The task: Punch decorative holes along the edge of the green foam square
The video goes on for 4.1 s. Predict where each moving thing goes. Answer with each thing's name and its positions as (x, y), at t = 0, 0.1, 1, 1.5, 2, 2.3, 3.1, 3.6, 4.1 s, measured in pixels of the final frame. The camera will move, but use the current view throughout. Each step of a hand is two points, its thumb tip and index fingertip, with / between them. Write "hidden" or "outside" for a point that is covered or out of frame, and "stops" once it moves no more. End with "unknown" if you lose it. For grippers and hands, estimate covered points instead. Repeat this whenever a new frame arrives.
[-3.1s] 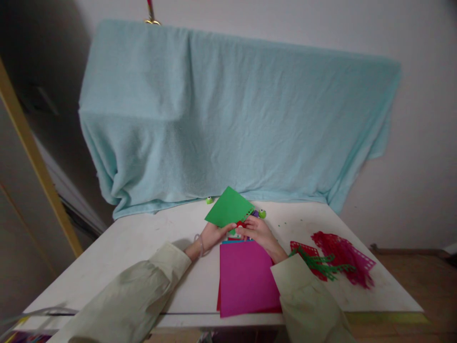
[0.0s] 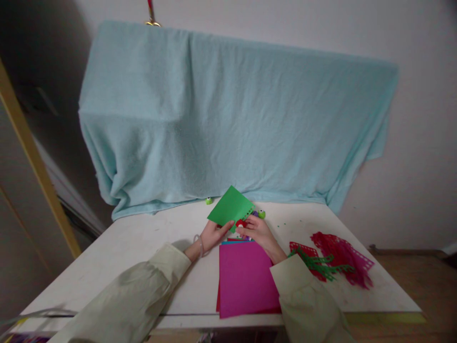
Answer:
left hand: (233, 222)/(233, 212) (232, 222)/(233, 212) (233, 221)/(232, 211) (233, 222)/(233, 212) (233, 223)/(233, 213) (233, 223)/(233, 212) (233, 227)/(233, 224) (237, 228)/(237, 226) (234, 223)/(234, 215)

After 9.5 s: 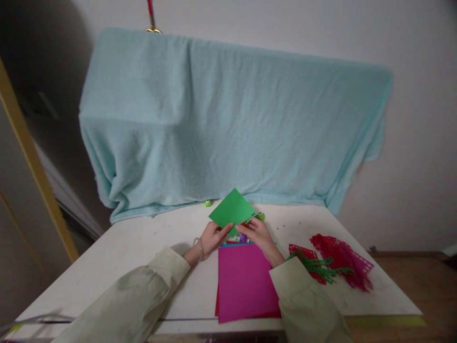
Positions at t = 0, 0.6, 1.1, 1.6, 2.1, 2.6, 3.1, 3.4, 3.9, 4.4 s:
left hand: (233, 225)/(236, 224) (233, 225)/(235, 225) (233, 225)/(229, 235) (232, 225)/(230, 236) (233, 224)/(234, 220) (232, 225)/(232, 218) (232, 225)/(230, 212) stops
right hand: (239, 227)/(238, 218) (242, 223)/(243, 222) (240, 226)/(240, 226) (237, 232)/(239, 228) (238, 230)/(238, 224) (236, 232)/(237, 223) (238, 230)/(239, 223) stops

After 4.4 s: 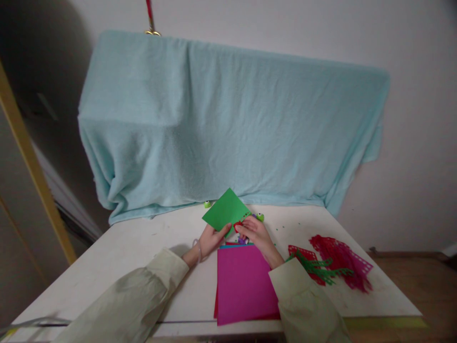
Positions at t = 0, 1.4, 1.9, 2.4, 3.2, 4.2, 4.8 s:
green foam square: (226, 212) (224, 209) (220, 207) (221, 209) (217, 206) (211, 206) (209, 206)
left hand: (231, 225)/(230, 214) (230, 224)/(229, 213) (227, 221)/(227, 216) (226, 219)/(227, 220) (225, 218)/(226, 230) (218, 217)/(220, 227) (219, 218)/(222, 230)
right hand: (238, 227)/(241, 224) (244, 221)/(244, 220) (246, 219)/(245, 219) (242, 224)/(241, 222) (256, 216)/(253, 215) (254, 227)/(252, 222) (250, 222)/(251, 217)

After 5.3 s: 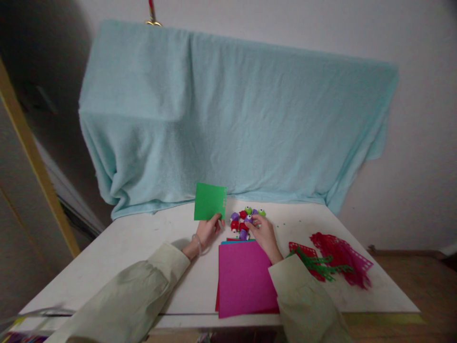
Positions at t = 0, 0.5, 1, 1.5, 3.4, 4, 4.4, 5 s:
green foam square: (210, 202) (209, 202) (211, 203) (212, 204) hidden (219, 207) stops
lime green craft punch: (262, 213) (262, 213) (261, 217) (265, 209) (240, 221) stops
right hand: (247, 222)/(250, 219) (252, 223)/(250, 217) (262, 221)/(258, 212) (263, 211)/(267, 205) (240, 226)/(239, 216) (240, 224)/(240, 216) (239, 226)/(238, 218) (239, 227)/(238, 219)

